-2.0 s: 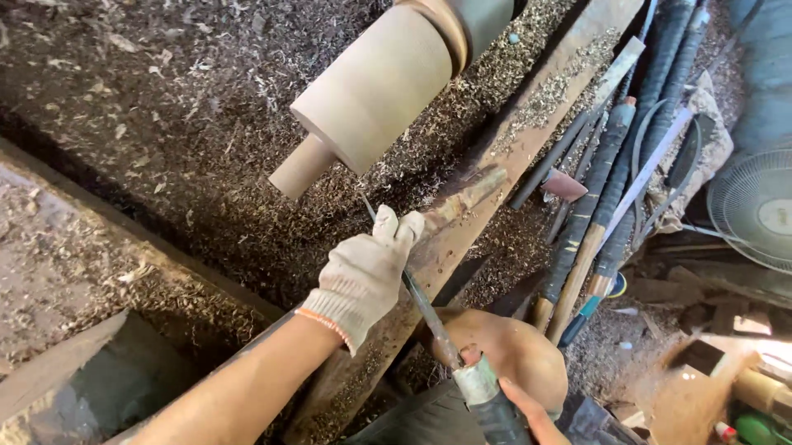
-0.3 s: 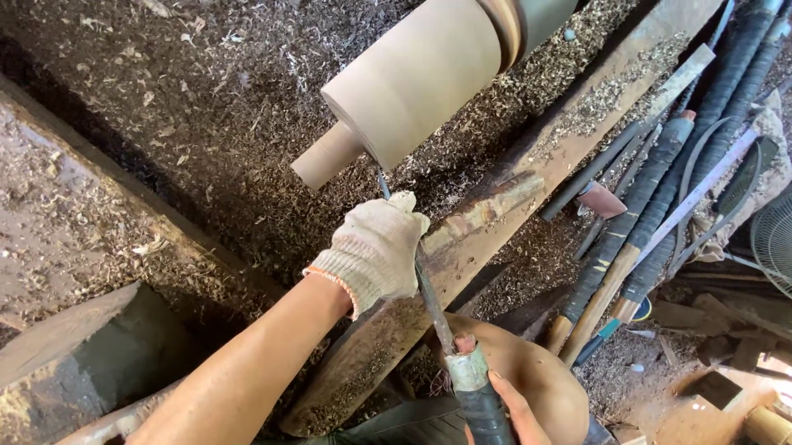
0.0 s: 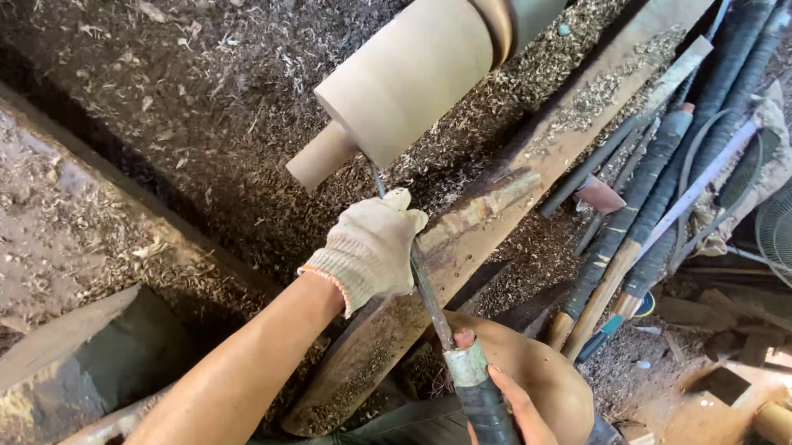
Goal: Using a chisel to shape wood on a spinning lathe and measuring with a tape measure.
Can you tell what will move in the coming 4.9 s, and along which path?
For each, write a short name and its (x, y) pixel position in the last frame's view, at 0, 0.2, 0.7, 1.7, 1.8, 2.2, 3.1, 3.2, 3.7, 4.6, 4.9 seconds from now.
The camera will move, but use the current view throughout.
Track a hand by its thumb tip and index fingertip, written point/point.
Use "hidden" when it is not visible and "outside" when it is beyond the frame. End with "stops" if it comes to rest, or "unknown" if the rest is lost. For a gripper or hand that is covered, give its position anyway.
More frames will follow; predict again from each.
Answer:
long chisel with black-wrapped handle: (465, 363) (464, 364) (465, 365) (464, 358) (466, 360) (466, 360) (467, 352) (470, 349) (485, 338) stops
wooden tool-rest bar with holes: (272, 329) (272, 329) (272, 329) (272, 329) (272, 329) (272, 329) (272, 329) (272, 329) (272, 329) (267, 309) (249, 341)
left hand: (400, 277)/(404, 242) (401, 280)/(407, 240) (401, 285)/(397, 251) (401, 287)/(406, 243) (400, 287)/(405, 244) (402, 296)/(403, 245) (401, 293)/(399, 239) (402, 296)/(399, 237) (410, 293)/(401, 234) (267, 351)/(223, 295) (230, 354)/(214, 313)

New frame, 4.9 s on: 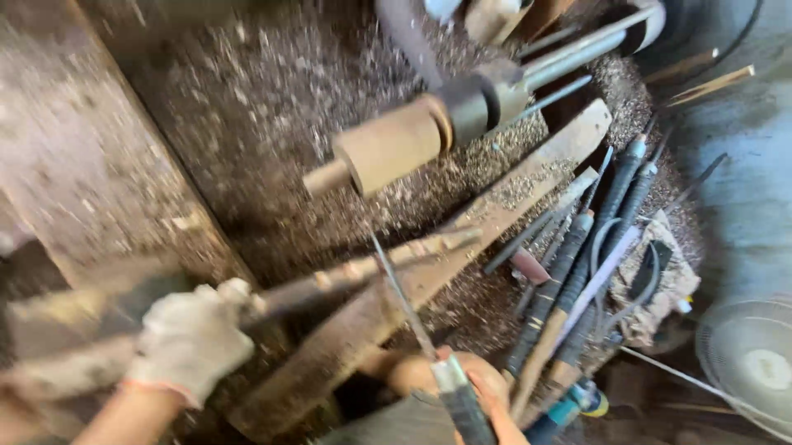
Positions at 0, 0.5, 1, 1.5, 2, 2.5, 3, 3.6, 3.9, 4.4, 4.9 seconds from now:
long chisel with black-wrapped handle: (448, 372) (419, 356) (408, 344) (418, 339) (429, 336) (413, 347) (415, 342) (410, 338) (406, 343) (416, 339) (419, 337)
left hand: (243, 318)/(241, 289) (373, 270)/(395, 251) (380, 273)/(389, 255) (373, 275)/(373, 262) (384, 274)/(384, 259) (381, 278)/(384, 264) (371, 280)/(375, 263) (377, 274)/(390, 255) stops
right hand: (455, 425)/(465, 360) (422, 439)/(439, 358) (398, 428)/(428, 351) (421, 428)/(436, 343) (452, 370)/(448, 345) (418, 427)/(439, 355) (428, 424)/(440, 347) (408, 427)/(430, 342) (398, 432)/(426, 349) (425, 429)/(437, 343) (432, 428)/(439, 343)

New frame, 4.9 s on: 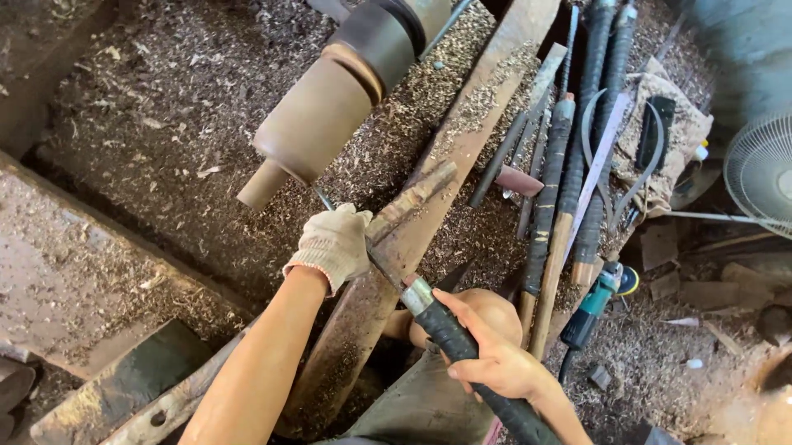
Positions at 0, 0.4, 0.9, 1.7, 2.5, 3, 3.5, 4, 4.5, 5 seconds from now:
long chisel with black-wrapped handle: (417, 295) (409, 302) (408, 306) (417, 300) (409, 303) (411, 299) (414, 296) (419, 294) (411, 301) (404, 307)
right hand: (454, 376)/(438, 295) (431, 386)/(426, 304) (430, 391)/(423, 313) (457, 378)/(434, 304) (426, 386)/(424, 311) (440, 380)/(429, 309) (448, 373)/(434, 303) (458, 369)/(439, 300) (435, 385)/(430, 309) (422, 391)/(423, 316)

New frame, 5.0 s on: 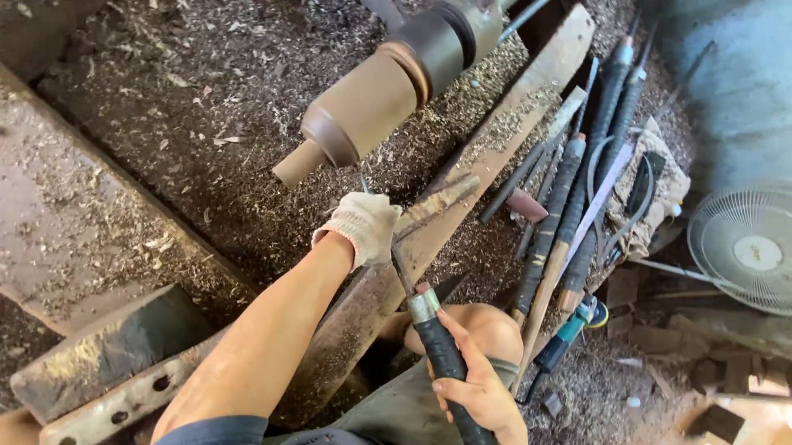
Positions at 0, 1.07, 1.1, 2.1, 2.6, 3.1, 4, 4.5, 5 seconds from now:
long chisel with black-wrapped handle: (423, 305) (433, 300) (434, 300) (421, 304) (424, 306) (430, 301) (442, 285) (437, 294) (444, 291)
left hand: (380, 248)/(383, 228) (375, 255)/(371, 239) (375, 255)/(371, 239) (372, 251)/(374, 231) (369, 255)/(370, 235) (373, 258)/(367, 238) (383, 230)/(397, 205) (393, 240)/(394, 221) (393, 242)/(397, 220)
right hand: (435, 389)/(438, 316) (461, 376)/(450, 305) (461, 375)/(450, 305) (439, 386)/(440, 312) (441, 385)/(440, 312) (455, 378)/(447, 306) (469, 361)/(460, 280) (456, 375)/(458, 297) (471, 369)/(465, 292)

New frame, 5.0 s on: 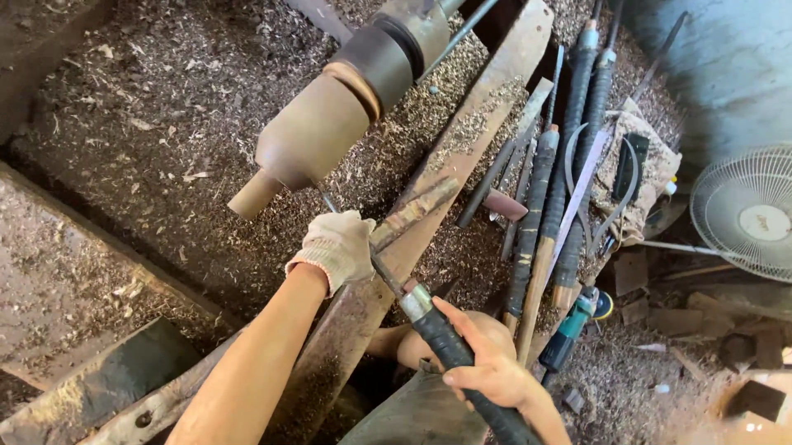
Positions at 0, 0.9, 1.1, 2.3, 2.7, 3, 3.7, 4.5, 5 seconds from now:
long chisel with black-wrapped handle: (416, 303) (416, 303) (415, 300) (411, 307) (417, 301) (420, 302) (403, 316) (415, 304) (421, 298)
left hand: (359, 260)/(364, 236) (351, 265)/(346, 246) (353, 261)/(366, 224) (356, 261)/(363, 228) (362, 270)/(362, 231) (361, 269)/(363, 233) (356, 266)/(358, 240) (355, 266)/(351, 250) (356, 270)/(347, 255)
right hand: (448, 382)/(438, 302) (454, 381)/(437, 300) (454, 378)/(436, 300) (451, 387)/(433, 306) (463, 374)/(438, 300) (461, 371)/(439, 298) (421, 400)/(425, 324) (451, 378)/(437, 304) (463, 367)/(442, 293)

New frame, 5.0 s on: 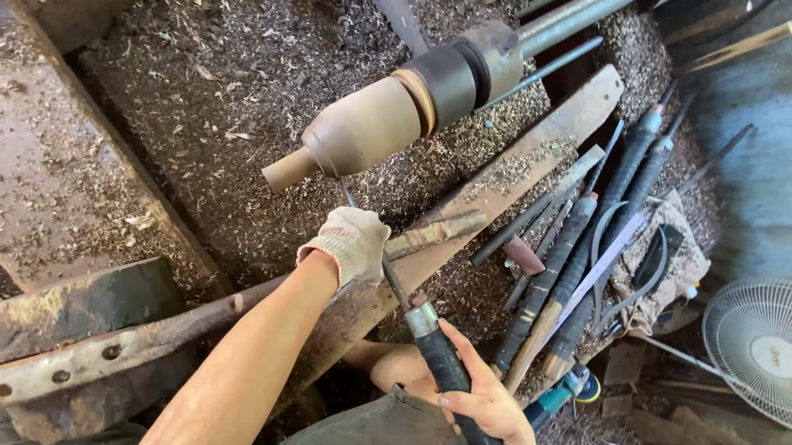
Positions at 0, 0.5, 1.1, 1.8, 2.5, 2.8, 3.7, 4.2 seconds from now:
long chisel with black-wrapped handle: (422, 320) (417, 317) (395, 333) (401, 334) (415, 322) (417, 322) (402, 334) (414, 329)
left hand: (367, 270)/(363, 253) (364, 268)/(359, 251) (359, 268)/(360, 250) (356, 283)/(356, 254) (362, 282)/(355, 255) stops
right hand: (442, 404)/(442, 322) (434, 403)/(440, 320) (386, 422)/(416, 346) (405, 423)/(424, 342) (433, 409)/(438, 327) (433, 409)/(439, 324) (402, 424)/(427, 347) (429, 418)/(439, 334)

